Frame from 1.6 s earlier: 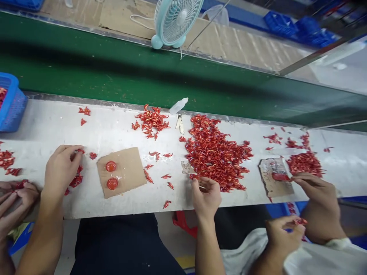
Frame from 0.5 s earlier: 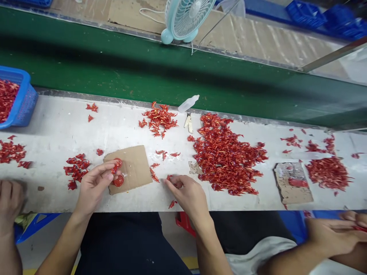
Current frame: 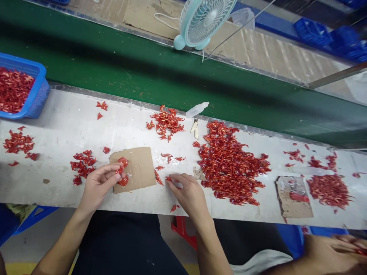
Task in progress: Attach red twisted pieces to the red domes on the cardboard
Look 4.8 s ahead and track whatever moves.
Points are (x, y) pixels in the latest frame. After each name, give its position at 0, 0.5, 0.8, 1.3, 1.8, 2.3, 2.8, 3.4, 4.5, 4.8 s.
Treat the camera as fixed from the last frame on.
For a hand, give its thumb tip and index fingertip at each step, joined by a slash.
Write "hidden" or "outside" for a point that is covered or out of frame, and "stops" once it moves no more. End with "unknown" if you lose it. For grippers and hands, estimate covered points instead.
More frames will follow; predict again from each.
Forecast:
red plastic figure body: (120, 171) (114, 174) (107, 174) (110, 173) (119, 175) (123, 173) (158, 175) (211, 192) hidden hidden
red plastic figure body: (107, 150) (107, 150) (107, 150) (107, 150) (107, 150) (107, 150) (107, 150) (109, 153) (117, 167) (112, 169)
small red twisted piece: (168, 179) (156, 174) (133, 167) (128, 164) (128, 171) (129, 171) hidden hidden hidden hidden
small red twisted piece: (179, 189) (179, 189) (179, 189) (179, 189) (179, 189) (179, 189) (179, 189) (179, 189) (177, 181) (149, 173)
left hand: (119, 175)/(119, 168) (113, 177)/(115, 166) (106, 179)/(107, 169) (108, 177)/(110, 168) (118, 179)/(118, 170) (122, 179)/(122, 171) (127, 169)/(134, 160) (115, 154)/(111, 148) (118, 168)/(122, 159) (113, 173)/(113, 159)
right hand: (169, 179)/(169, 178) (155, 173)/(155, 175) (130, 165)/(130, 171) (125, 164)/(127, 168) (124, 171)/(126, 175) (126, 174)/(126, 172) (159, 177)/(163, 176) (212, 192)/(219, 193) (179, 184)/(176, 183) (149, 174)/(147, 176)

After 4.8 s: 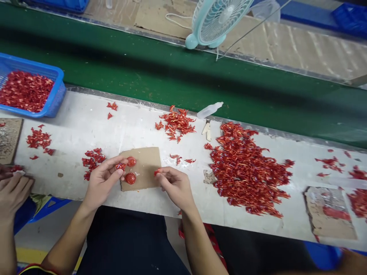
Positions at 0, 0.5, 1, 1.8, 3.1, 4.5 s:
red plastic figure body: (120, 167) (118, 169) (123, 169) (130, 170) (219, 197) hidden
red plastic figure body: hidden hidden hidden hidden (97, 146) (119, 168)
small red twisted piece: (157, 173) (137, 162) (137, 164) (136, 169) hidden hidden
small red twisted piece: (186, 201) (186, 201) (186, 201) (186, 201) (186, 201) (146, 168)
left hand: (121, 170)/(122, 157) (121, 172)/(119, 163) (120, 171)/(124, 163) (129, 175)/(129, 163) (100, 149)/(97, 141) (117, 171)/(119, 162)
right hand: (157, 173)/(155, 175) (134, 162)/(135, 164) (136, 162)/(137, 167) (134, 169)/(133, 169) (218, 197)/(226, 201) (146, 168)/(148, 171)

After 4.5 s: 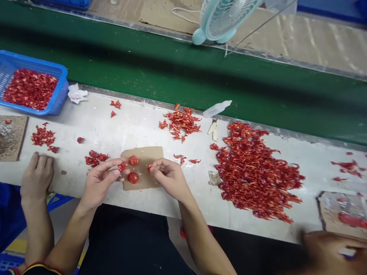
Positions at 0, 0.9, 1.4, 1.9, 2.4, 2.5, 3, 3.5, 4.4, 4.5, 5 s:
red plastic figure body: (122, 167) (130, 169) (132, 168) (133, 167) (149, 168) (163, 167) (217, 189) hidden hidden hidden hidden
red plastic figure body: (80, 140) (80, 140) (80, 140) (80, 140) (80, 140) (80, 140) (81, 137) (114, 160) (125, 168) (124, 167) (118, 167)
small red twisted piece: (150, 168) (140, 166) (137, 166) hidden hidden hidden hidden hidden hidden hidden hidden
small red twisted piece: (194, 161) (194, 161) (194, 161) (194, 161) (194, 161) (194, 161) (194, 161) (194, 161) (196, 156) (195, 155) (140, 159)
left hand: (120, 170)/(122, 161) (128, 173)/(128, 163) (130, 173)/(130, 164) (130, 171)/(132, 164) (126, 168)/(129, 159) (101, 152)/(100, 142) (88, 139)/(85, 136) (123, 168)/(119, 154) (123, 169)/(127, 159) (121, 169)/(126, 159) (119, 168)/(120, 164)
right hand: (149, 168)/(152, 170) (137, 166)/(140, 170) (135, 167)/(136, 168) (136, 169)/(136, 168) (151, 169)/(161, 168) (165, 169)/(176, 169) (216, 190)/(227, 195) (212, 175)/(212, 183) (196, 158)/(195, 163) (196, 157)/(194, 161) (138, 162)/(141, 164)

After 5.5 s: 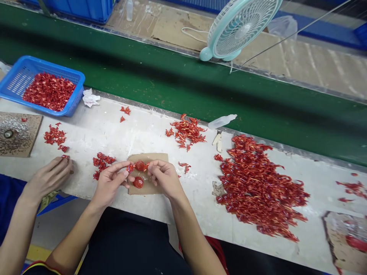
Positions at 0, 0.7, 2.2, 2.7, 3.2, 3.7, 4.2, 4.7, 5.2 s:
red plastic figure body: (130, 168) (140, 172) (241, 218) (249, 217) hidden hidden hidden hidden hidden
red plastic figure body: hidden (69, 161) (86, 159) (118, 161) (135, 174) (130, 174) (126, 172) (125, 172) (139, 175)
small red twisted piece: hidden hidden (182, 162) (182, 162) (182, 162) (165, 174) (147, 166) (145, 165) (143, 171)
left hand: (128, 171)/(130, 162) (139, 177)/(138, 167) (89, 164)/(81, 151) (112, 162)/(107, 158) (128, 175)/(125, 166) (125, 174)/(123, 168) (122, 174)/(123, 167) (123, 174)/(123, 167) (136, 178)/(136, 169)
right hand: (147, 164)/(148, 170) (145, 171)/(144, 173) (237, 218)/(247, 226) (247, 215)/(257, 222) (188, 167)/(187, 172) (165, 176)/(166, 177) (148, 166)/(145, 170) (144, 165)/(144, 169) (144, 169)/(144, 174)

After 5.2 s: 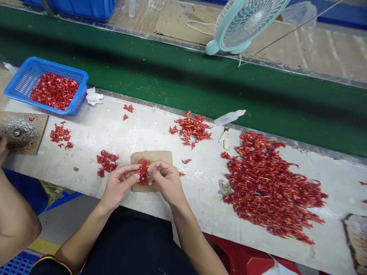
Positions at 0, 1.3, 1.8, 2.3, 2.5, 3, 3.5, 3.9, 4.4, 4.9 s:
red plastic figure body: (142, 171) (178, 179) (207, 191) (258, 226) (252, 219) hidden hidden hidden hidden hidden
red plastic figure body: hidden hidden hidden hidden (122, 162) (124, 160) (133, 169) (138, 175) (135, 171) (131, 170)
small red twisted piece: hidden hidden (178, 182) (178, 182) (178, 182) (178, 182) (178, 182) (184, 184) (164, 175) (149, 164)
left hand: (139, 175)/(140, 166) (110, 165)/(108, 156) (80, 159)/(85, 153) unknown
right hand: (147, 166)/(148, 171) (179, 181)/(189, 184) (209, 192)/(218, 199) (261, 228)/(267, 235) (253, 222)/(258, 228) (255, 218)/(260, 223) (187, 192)/(183, 186) (188, 191)/(186, 191) (167, 173)/(166, 175) (148, 164)/(151, 167)

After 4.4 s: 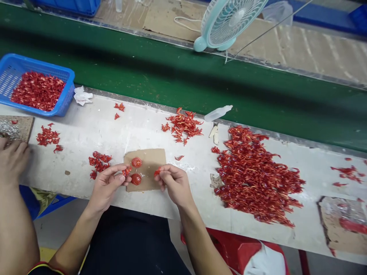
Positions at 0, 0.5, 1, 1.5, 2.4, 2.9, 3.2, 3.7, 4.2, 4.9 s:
red plastic figure body: (127, 172) (123, 171) (133, 174) (134, 174) (197, 192) (225, 203) hidden hidden hidden hidden
red plastic figure body: hidden hidden hidden (90, 177) (92, 175) (105, 179) (114, 182) (122, 179) (119, 182) (131, 179)
small red twisted piece: (157, 173) (142, 163) (139, 173) (139, 175) hidden hidden hidden hidden hidden hidden
small red twisted piece: hidden hidden hidden (177, 178) (177, 178) (177, 178) (177, 178) (180, 177) (143, 163) (140, 177)
left hand: (125, 176)/(125, 167) (122, 176)/(122, 167) (131, 180)/(130, 170) (133, 179)/(132, 171) (97, 177)/(92, 171) unknown
right hand: (159, 171)/(159, 173) (141, 164)/(143, 166) (139, 172)/(141, 176) (138, 174)/(139, 175) (196, 194)/(206, 197) (228, 206)/(241, 213) (203, 190)/(204, 192) (180, 178)/(179, 182) (142, 163)/(143, 166) (140, 175)/(141, 178)

